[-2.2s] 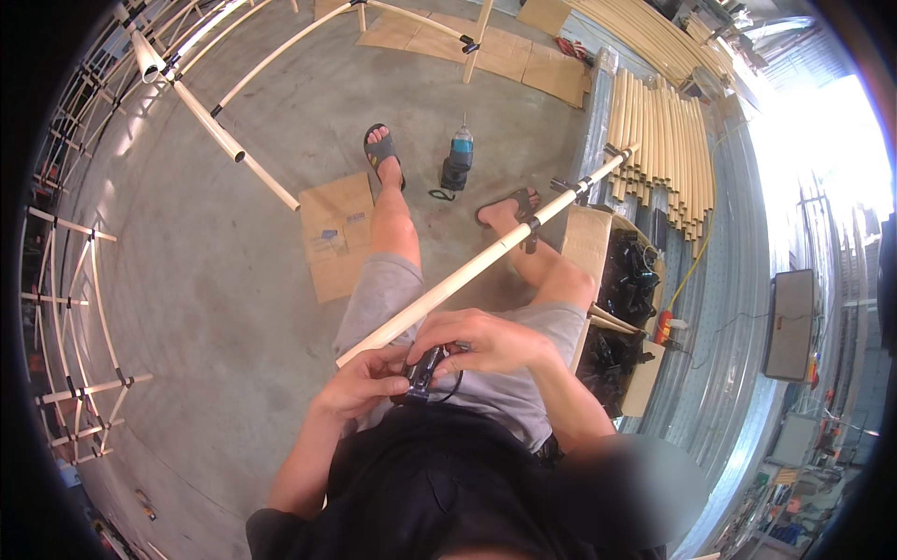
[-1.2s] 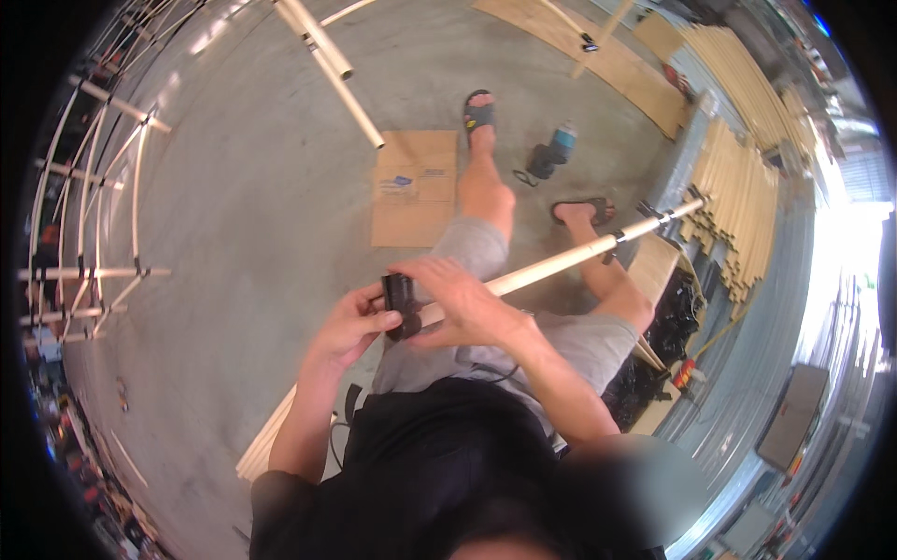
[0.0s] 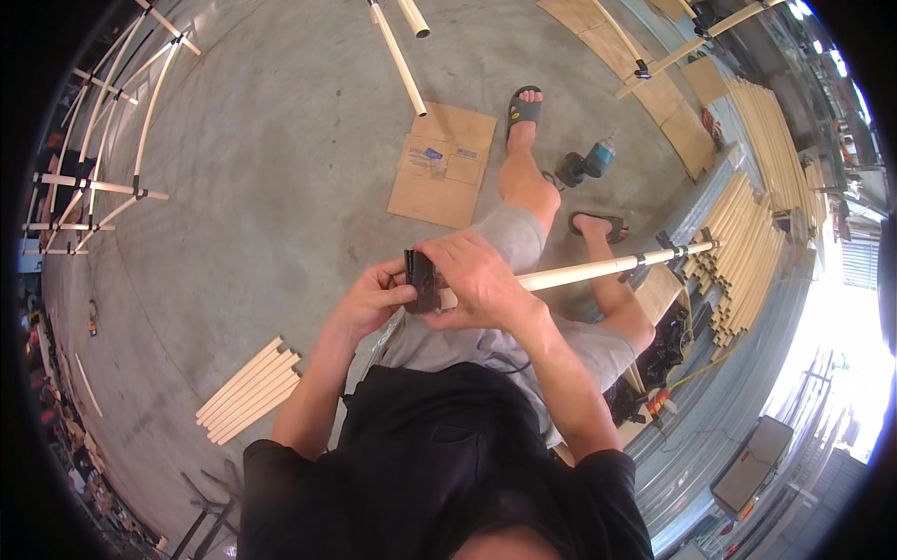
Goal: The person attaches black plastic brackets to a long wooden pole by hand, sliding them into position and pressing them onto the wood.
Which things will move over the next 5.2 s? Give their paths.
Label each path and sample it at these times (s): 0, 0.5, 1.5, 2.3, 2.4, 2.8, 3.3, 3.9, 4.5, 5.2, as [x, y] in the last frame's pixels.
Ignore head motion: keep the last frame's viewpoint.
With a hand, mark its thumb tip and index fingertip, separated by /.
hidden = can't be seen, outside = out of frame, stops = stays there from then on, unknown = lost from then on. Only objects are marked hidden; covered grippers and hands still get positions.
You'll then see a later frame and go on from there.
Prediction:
long wooden pole: [577, 273] [578, 273] [584, 269] [583, 262] [591, 261] [590, 259] [558, 259] [570, 259] [566, 270] [563, 276]
black plastic bracket: [421, 281] [425, 287] [444, 280] [467, 279] [471, 278] [550, 266] [584, 262] [571, 259] [554, 263] [554, 269]
left hand: [415, 291]/[433, 268] [414, 293]/[433, 270] [438, 301]/[439, 281] [436, 302]/[440, 306] [438, 300]/[442, 302] [435, 310]/[432, 321] [387, 304]/[374, 308] [567, 286]/[556, 284] [555, 280]/[547, 278] [557, 284]/[546, 285]
right hand: [435, 307]/[424, 251] [438, 312]/[426, 264] [462, 307]/[454, 267] [468, 306]/[455, 265] [489, 305]/[481, 254] [562, 298]/[557, 244] [589, 286]/[589, 243] [572, 283]/[579, 246] [555, 288]/[562, 243] [557, 295]/[555, 249]

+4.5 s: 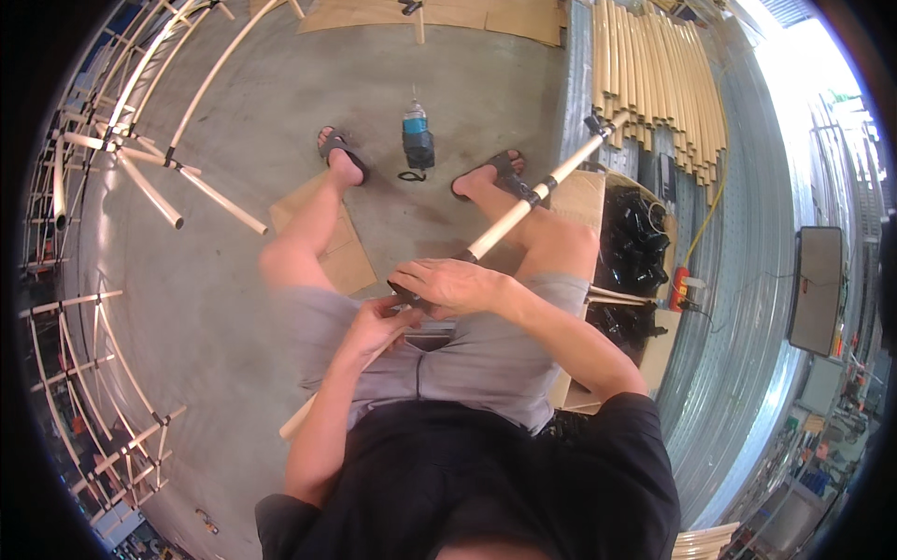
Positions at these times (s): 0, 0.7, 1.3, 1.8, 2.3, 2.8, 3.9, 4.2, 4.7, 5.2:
long wooden pole: [469, 256] [469, 267] [471, 268] [474, 268] [472, 269] [472, 266] [452, 289] [449, 297] [455, 279] [452, 275]
left hand: [419, 312]/[420, 308] [425, 313]/[425, 313] [423, 317]/[424, 313] [427, 324]/[425, 316] [426, 321]/[427, 316] [407, 303]/[414, 309] [429, 289]/[434, 309] [430, 290]/[432, 308] [416, 287]/[421, 294] [405, 284]/[414, 292]
right hand: [433, 312]/[394, 278] [439, 316]/[398, 285] [441, 320]/[392, 289] [442, 324]/[397, 295] [442, 323]/[396, 295] [441, 322]/[394, 290] [440, 308]/[445, 304] [440, 307]/[449, 303] [439, 309]/[439, 299] [422, 311]/[425, 297]

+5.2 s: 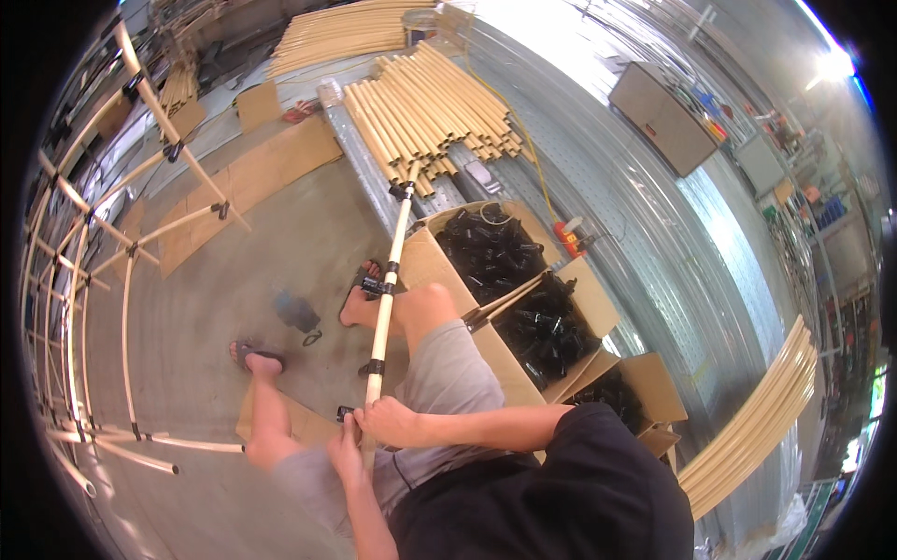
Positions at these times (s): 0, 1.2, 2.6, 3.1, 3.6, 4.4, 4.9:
long wooden pole: [374, 386] [375, 387] [333, 366] [335, 371] [337, 370] stops
black plastic bracket: [346, 414] [348, 414] hidden hidden hidden hidden [283, 425]
left hand: [347, 416]/[361, 417] [347, 415]/[361, 417] [291, 304]/[289, 310] [289, 307]/[286, 314] [290, 308]/[286, 316] [291, 311]/[285, 320] [291, 396]/[283, 407]
right hand: [377, 426]/[369, 415] [359, 424]/[367, 416] [491, 172]/[490, 170] [486, 176]/[486, 172] [492, 172]/[491, 170] [487, 177]/[486, 172] [488, 179]/[491, 177]

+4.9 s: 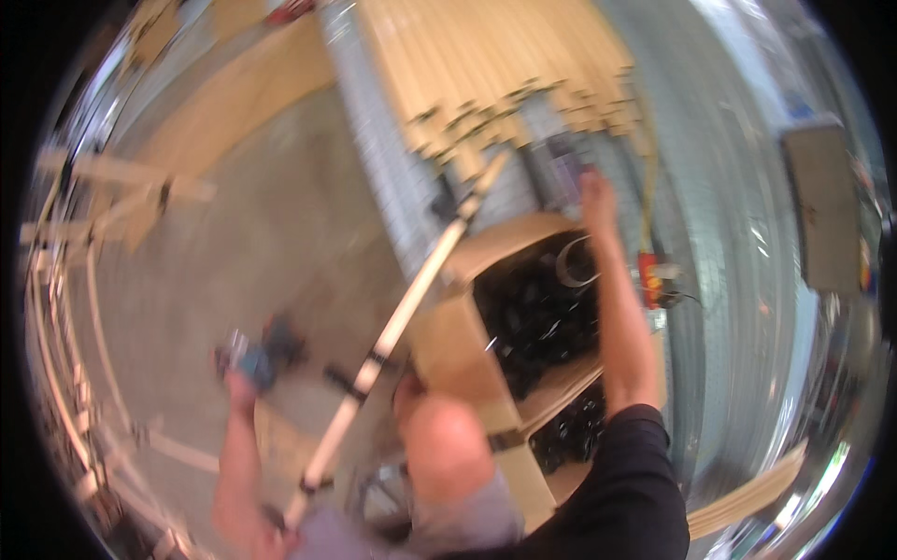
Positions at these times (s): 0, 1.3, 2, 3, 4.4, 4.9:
long wooden pole: [334, 437] [326, 454] [328, 463] [326, 465] [330, 494] [330, 491]
black plastic bracket: [278, 521] [295, 504] [299, 500] [296, 495] [305, 521] [309, 520]
black plastic bracket: [317, 484] [330, 459] [331, 471] [328, 482] [335, 515] [335, 515]
left hand: [279, 485]/[272, 492] [316, 512]/[314, 516] [322, 513]/[317, 517] [317, 510]/[312, 512] [327, 534]/[297, 511] [325, 531]/[311, 509]
right hand: [581, 176]/[584, 169] [340, 471]/[344, 463] [349, 484]/[350, 475] [346, 494]/[345, 485] [523, 316]/[540, 304] [430, 533]/[440, 520]

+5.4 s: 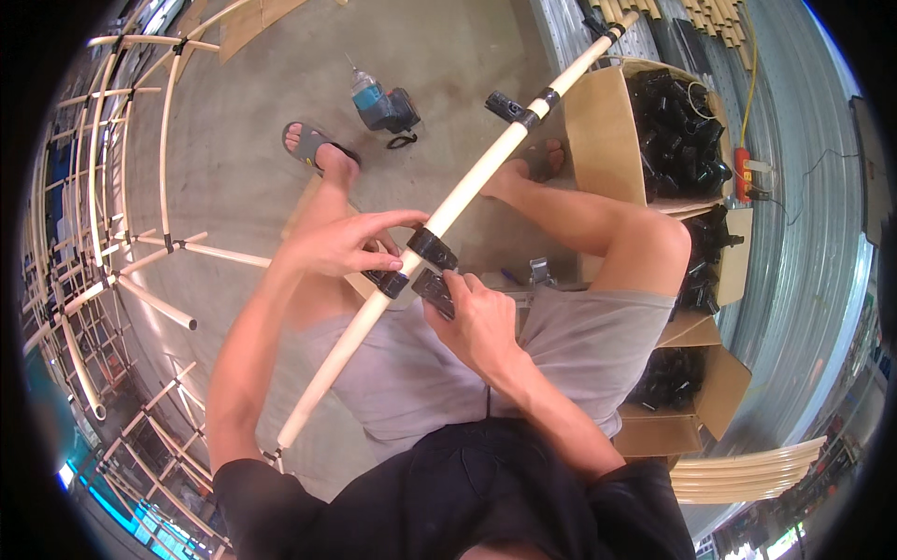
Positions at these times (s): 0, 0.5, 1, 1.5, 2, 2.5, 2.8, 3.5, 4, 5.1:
long wooden pole: [439, 224] [438, 221] [436, 216] [443, 212] [442, 210] [444, 205] [443, 205] [440, 200] [435, 194] [445, 186]
black plastic bracket: [385, 279] [381, 274] [382, 269] [385, 271] [384, 269] [383, 261] stops
black plastic bracket: [433, 249] [429, 247] [430, 241] [435, 242] [434, 243] [439, 239] [435, 235] [430, 227] [427, 222] [437, 212]
black plastic bracket: [436, 294] [436, 289] [436, 286] [732, 244] [694, 202] hidden hidden hidden hidden hidden
left hand: [403, 263]/[426, 222] [401, 266]/[429, 228] [404, 261]/[431, 226] [417, 249]/[428, 220] [420, 247]/[428, 217] [421, 241]/[428, 212] [417, 239]/[426, 209] [416, 232]/[421, 203] [399, 260]/[404, 227] [452, 231]/[438, 213]
right hand: [435, 304]/[450, 277] [426, 300]/[443, 267] [429, 298]/[443, 266] [705, 235]/[716, 228] [685, 199]/[694, 195] [487, 219]/[485, 207] [452, 240]/[431, 229] [443, 233]/[429, 222] [443, 230]/[429, 220] [456, 222]/[445, 214]

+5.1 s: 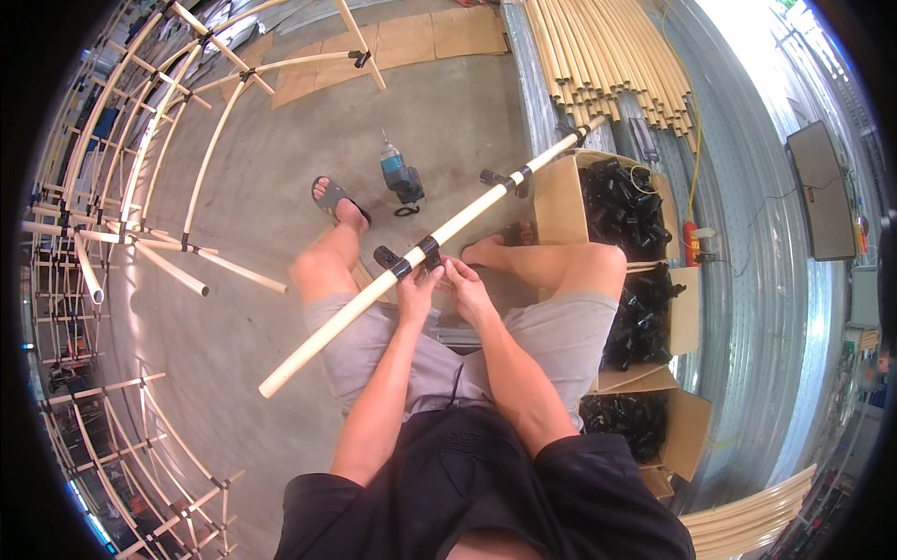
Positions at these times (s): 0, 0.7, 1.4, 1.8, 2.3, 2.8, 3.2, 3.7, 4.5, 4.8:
black plastic bracket: [432, 253] [436, 253] [438, 252] [439, 251] [451, 249] [451, 248] [446, 249] [434, 255] [417, 251] [411, 251]
left hand: [441, 269]/[432, 257] [439, 274]/[430, 258] [444, 273]/[435, 256] [446, 274]/[438, 256] [452, 275]/[442, 256] [454, 271]/[445, 257] [449, 276]/[441, 262] [439, 277]/[433, 261] [412, 263]/[423, 253] [404, 265]/[418, 258]
right hand: [445, 263]/[437, 259] [439, 261]/[448, 265] [442, 260]/[451, 263] [444, 258]/[452, 266] [449, 264]/[458, 260] [457, 258]/[464, 259] [447, 260]/[449, 266] [445, 274]/[447, 265] [430, 262]/[433, 265] [421, 265]/[426, 266]

